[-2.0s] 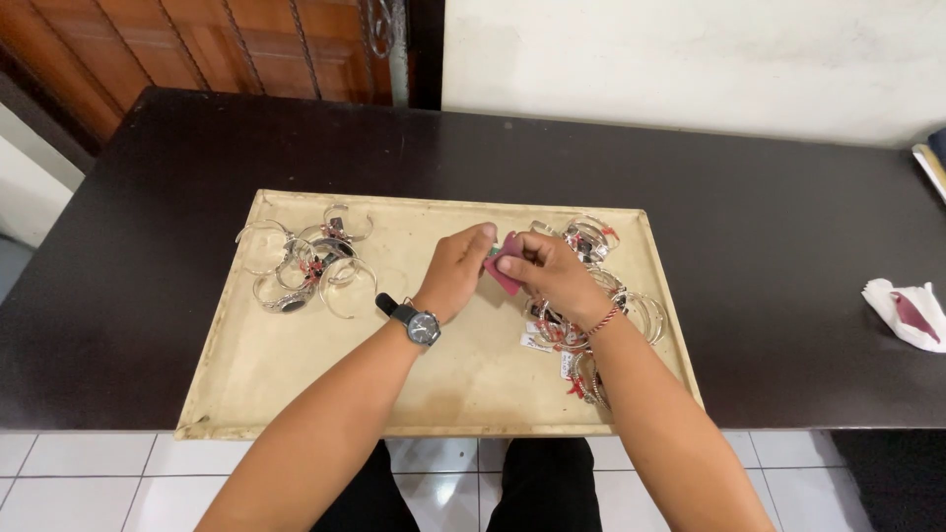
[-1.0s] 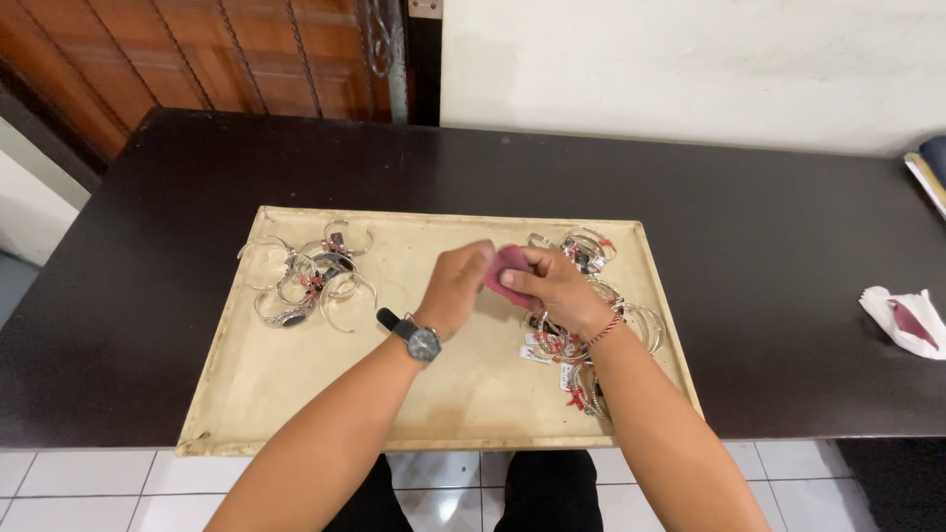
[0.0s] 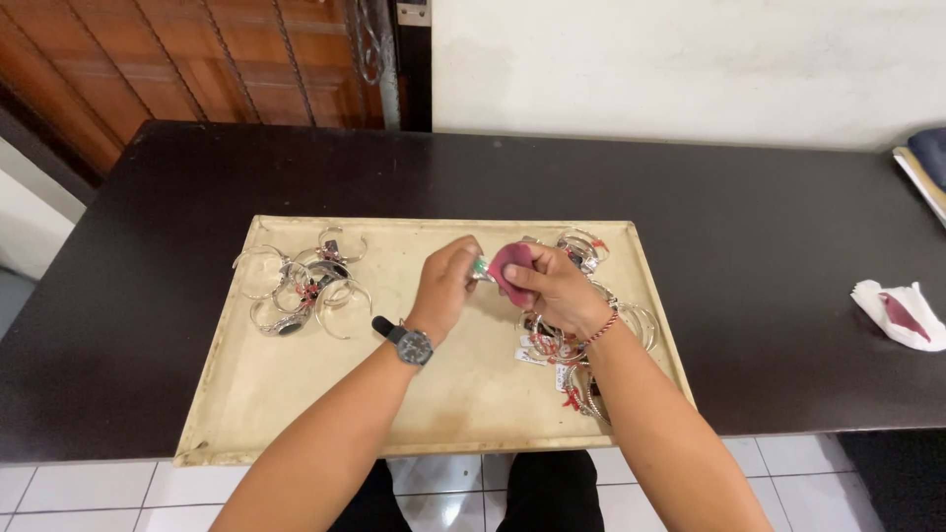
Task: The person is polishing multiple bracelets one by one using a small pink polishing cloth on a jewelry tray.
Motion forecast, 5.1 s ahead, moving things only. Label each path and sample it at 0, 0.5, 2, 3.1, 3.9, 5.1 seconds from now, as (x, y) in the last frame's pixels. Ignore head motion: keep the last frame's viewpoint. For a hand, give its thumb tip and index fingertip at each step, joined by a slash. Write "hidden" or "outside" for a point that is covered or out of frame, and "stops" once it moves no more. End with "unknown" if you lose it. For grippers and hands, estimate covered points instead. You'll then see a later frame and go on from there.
pink polishing cloth: (511, 273) (519, 265) (519, 282) (522, 293) (529, 295) (533, 296)
silver bracelet with green stone: (482, 269) (493, 257) (494, 281) hidden (508, 294) (507, 286)
left hand: (472, 249)/(477, 272) (476, 245)/(482, 260) (488, 256)/(493, 280) (510, 272)/(507, 302) (509, 268)/(496, 303) (497, 260)/(516, 262)
right hand: (500, 271)/(502, 269) (508, 259)/(509, 257) (503, 292)/(501, 283) (510, 297)/(517, 290) (518, 294)/(515, 298) (525, 297)/(521, 290)

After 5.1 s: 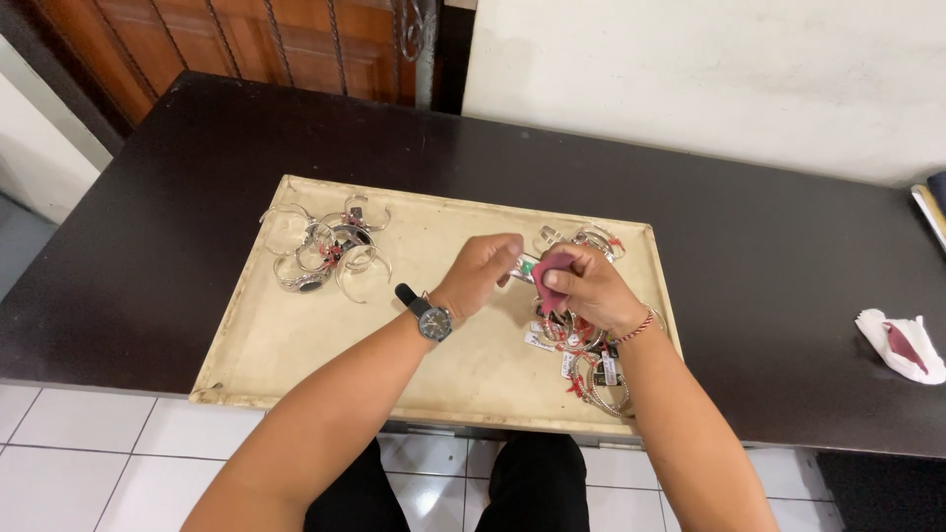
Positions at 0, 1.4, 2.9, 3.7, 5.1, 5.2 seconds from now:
left hand: (518, 241)/(535, 247) (513, 233)/(518, 261) (517, 245)/(527, 256) (515, 242)/(527, 254) (510, 238)/(522, 251) (523, 249)/(530, 263)

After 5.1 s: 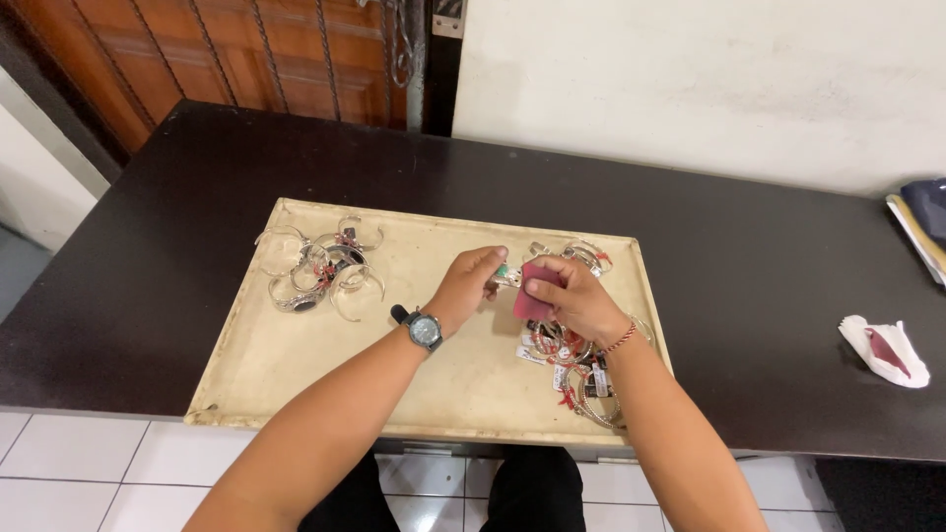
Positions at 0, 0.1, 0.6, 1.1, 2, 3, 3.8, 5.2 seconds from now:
pink polishing cloth: (534, 291) (529, 290) (533, 286) (521, 298) (519, 304) (523, 303) (518, 308) (528, 298)
left hand: (501, 254)/(514, 266) (514, 264)/(521, 277) (511, 259)/(513, 278) (514, 266)/(510, 285) (518, 272)/(519, 296) (516, 263)/(524, 287) (529, 270)/(510, 302) (510, 254)/(516, 272)

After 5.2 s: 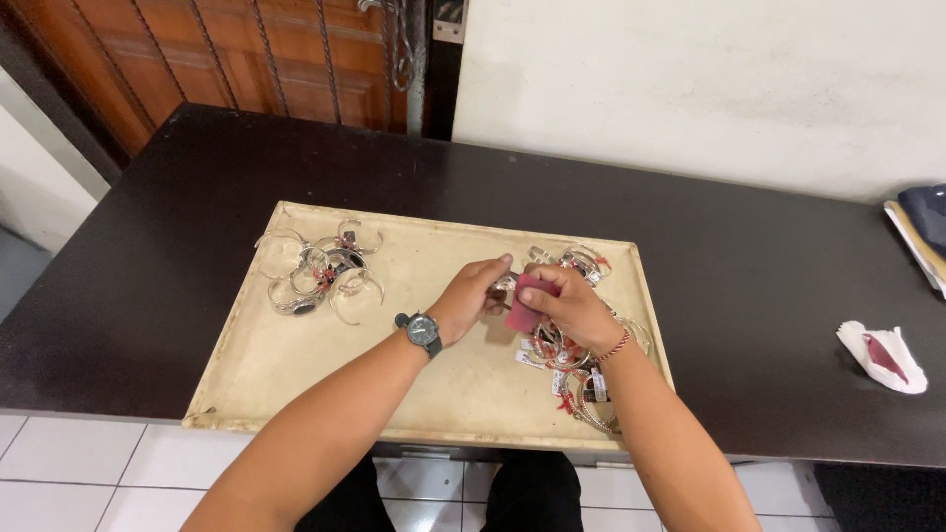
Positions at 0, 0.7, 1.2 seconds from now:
left hand: (510, 259)/(515, 277) (512, 255)/(512, 278) (520, 268)/(497, 301)

